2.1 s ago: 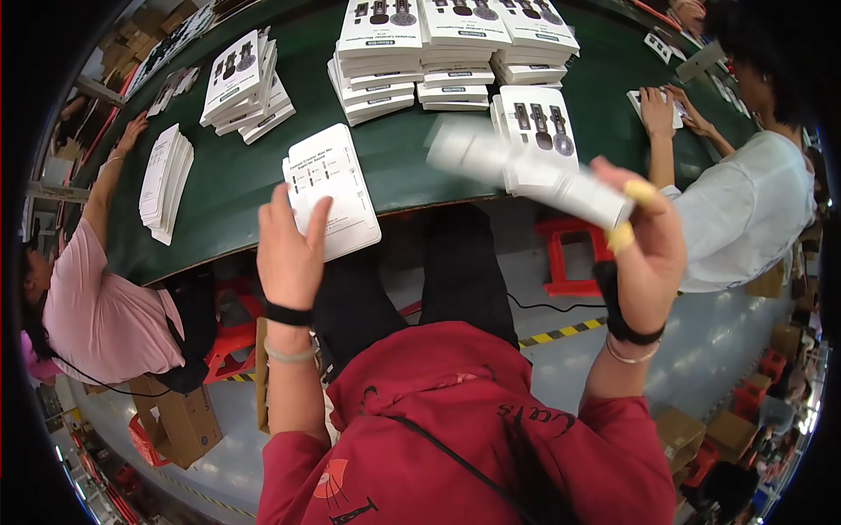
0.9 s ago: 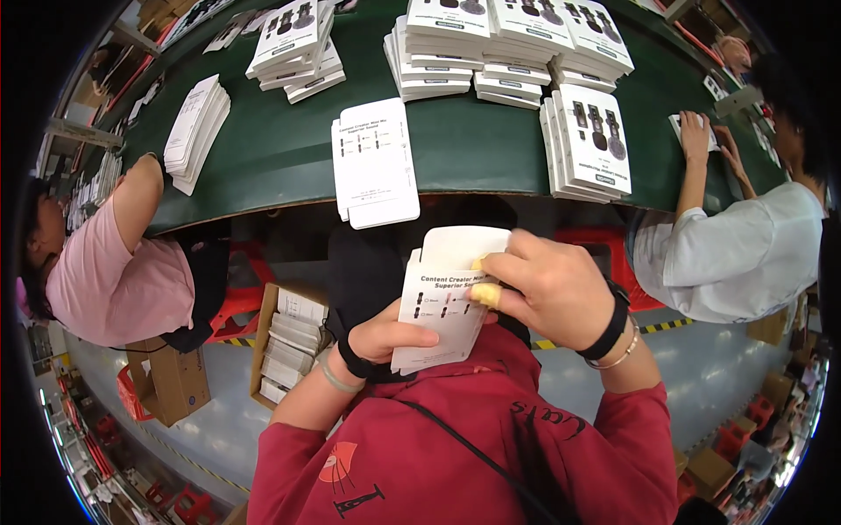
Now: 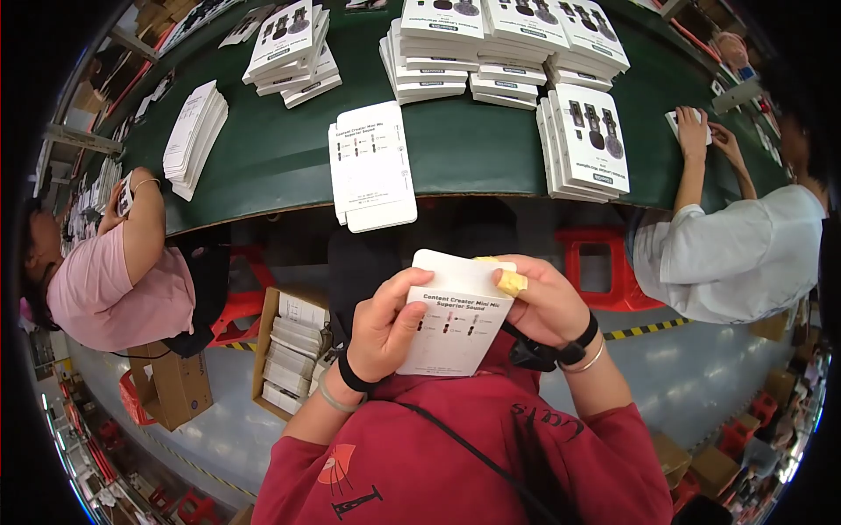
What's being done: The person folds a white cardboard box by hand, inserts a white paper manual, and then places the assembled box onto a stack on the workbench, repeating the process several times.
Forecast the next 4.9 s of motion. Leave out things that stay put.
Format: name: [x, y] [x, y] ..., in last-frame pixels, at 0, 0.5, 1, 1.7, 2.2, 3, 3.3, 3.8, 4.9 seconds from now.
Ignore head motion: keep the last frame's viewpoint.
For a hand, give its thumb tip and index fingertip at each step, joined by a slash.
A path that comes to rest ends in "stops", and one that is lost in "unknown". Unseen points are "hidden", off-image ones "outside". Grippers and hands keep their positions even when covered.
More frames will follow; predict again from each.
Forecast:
white cardboard microphone box: [453, 316] [441, 327] [438, 333] [435, 336] [605, 130] [597, 132] stops
white cardboard microphone box: [373, 165] [373, 165] [373, 165] [373, 165] [376, 161] [448, 236] [452, 273] [442, 308] [444, 322]
left hand: [420, 302]/[417, 266] [418, 296]/[413, 262] [423, 286]/[425, 280] [422, 292]/[405, 299] [368, 166]/[329, 149] [399, 246]/[397, 243] [432, 313]/[438, 274] [433, 353]/[473, 295] [411, 296]/[409, 264]
right hand: [498, 272]/[470, 251] [470, 307]/[448, 278] [465, 306]/[446, 284] [467, 332]/[459, 304] [640, 194]/[648, 161] [527, 225]/[527, 202] [478, 266]/[489, 238] [487, 309]/[494, 289] [475, 303]/[453, 271]

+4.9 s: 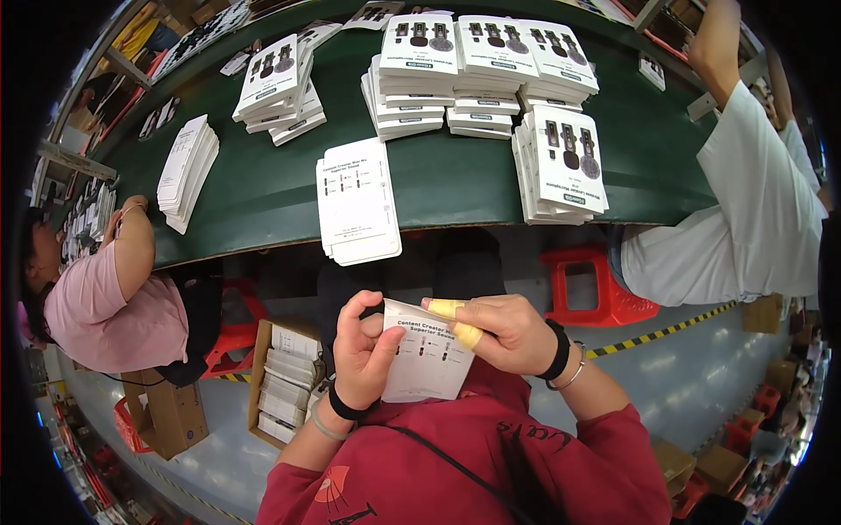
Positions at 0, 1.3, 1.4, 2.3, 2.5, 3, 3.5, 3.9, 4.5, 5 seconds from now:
white cardboard microphone box: [426, 352] [415, 373] [420, 365] [463, 188] stops
white cardboard microphone box: [359, 199] [359, 199] [359, 199] [348, 244] [407, 289] [422, 348] [421, 340] [426, 343] [418, 359] [417, 362]
left hand: [396, 329]/[392, 299] [403, 333]/[389, 335] [390, 296]/[380, 294] [312, 254]/[313, 249] [374, 315]/[371, 311] [414, 378]/[437, 327] [415, 353]/[424, 321] [394, 335]/[382, 296] [397, 333]/[387, 299] [401, 321]/[399, 316]
right hand: [453, 333]/[432, 304] [451, 358]/[448, 349] [468, 351]/[456, 336] [474, 259]/[466, 234] [439, 288]/[441, 258] [456, 340]/[459, 317] [457, 333]/[457, 317] [474, 316]/[465, 288] [446, 342]/[423, 316] [443, 332]/[425, 317]

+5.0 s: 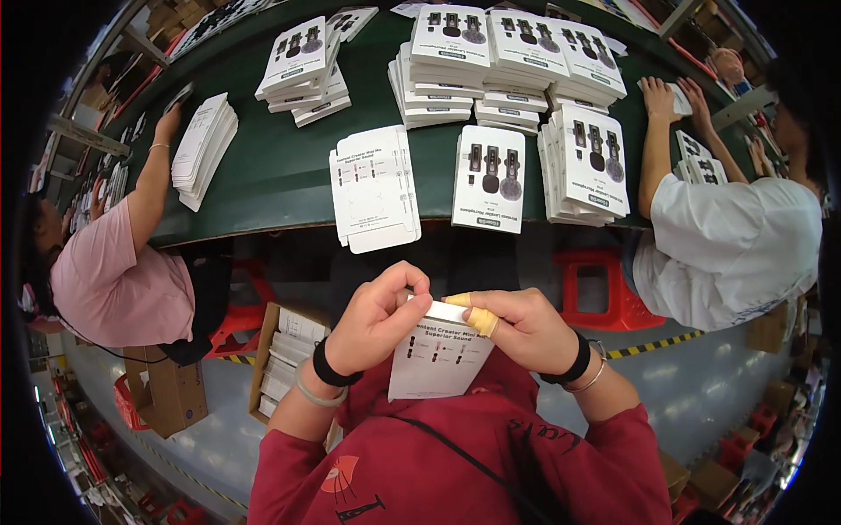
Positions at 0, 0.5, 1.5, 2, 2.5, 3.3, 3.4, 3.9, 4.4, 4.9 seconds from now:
white cardboard microphone box: [442, 349] [440, 350] [491, 177] [502, 168] stops
white cardboard microphone box: [376, 188] [376, 188] [367, 191] [337, 187] [433, 282] [443, 332] [444, 327] [443, 338] [441, 346] [437, 349]
left hand: [424, 306]/[421, 301] [431, 316]/[416, 317] [353, 203]/[314, 190] [325, 197]/[308, 182] [415, 329]/[422, 285] [430, 355]/[438, 316] [423, 338]/[424, 298] [406, 324]/[404, 291] [407, 320]/[388, 283] [413, 315]/[418, 300]
right hand: [467, 320]/[450, 303] [473, 340]/[471, 321] [503, 237]/[498, 216] [512, 226]/[507, 201] [461, 285]/[467, 251] [483, 333]/[487, 316] [482, 332]/[486, 313] [488, 300]/[455, 277] [474, 341]/[445, 317] [461, 321]/[439, 299]

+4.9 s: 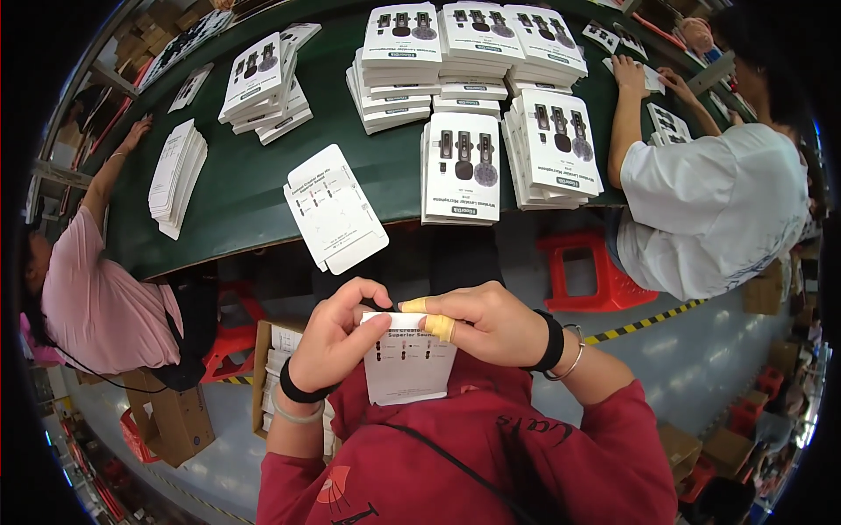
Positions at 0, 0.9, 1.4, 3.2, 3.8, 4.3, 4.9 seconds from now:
white cardboard microphone box: [407, 357] [417, 350] [454, 166] [467, 150] stops
white cardboard microphone box: [335, 209] [335, 209] [335, 209] [421, 334] [428, 327] [431, 330] [435, 343]
left hand: [383, 324]/[387, 310] [376, 299]/[371, 289] [310, 229]/[291, 220] [414, 371]/[448, 315] [410, 327]/[420, 301] [391, 310]/[389, 282] [408, 314]/[397, 289]
right hand: [429, 327]/[405, 307] [449, 339]/[436, 316] [479, 224]/[465, 202] [459, 327]/[466, 309] [465, 317]/[466, 302] [474, 284]/[442, 268] [468, 329]/[441, 303]

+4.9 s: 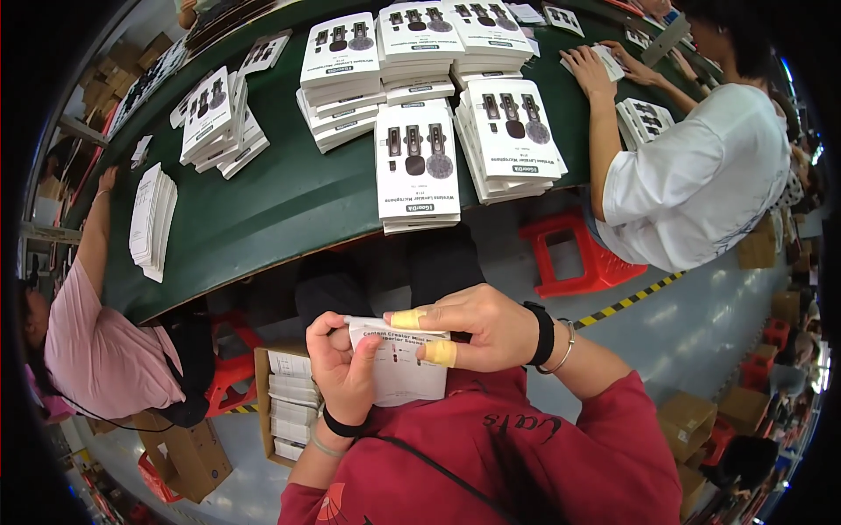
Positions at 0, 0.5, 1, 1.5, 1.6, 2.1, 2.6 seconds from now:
white cardboard microphone box: [401, 361] [401, 356] [398, 365] [395, 364] [395, 366] [404, 371] [391, 170]
left hand: [370, 336]/[355, 313] [366, 343]/[366, 297] [364, 328]/[362, 326] [371, 339]/[353, 344] [372, 339]/[353, 347] [337, 357]/[347, 312] [345, 204]/[353, 190]
right hand: [427, 346]/[394, 325] [419, 332]/[393, 312] [410, 329]/[386, 321] [424, 342]/[426, 338] [423, 361]/[427, 347] [465, 358]/[426, 333] [424, 228]/[395, 204]

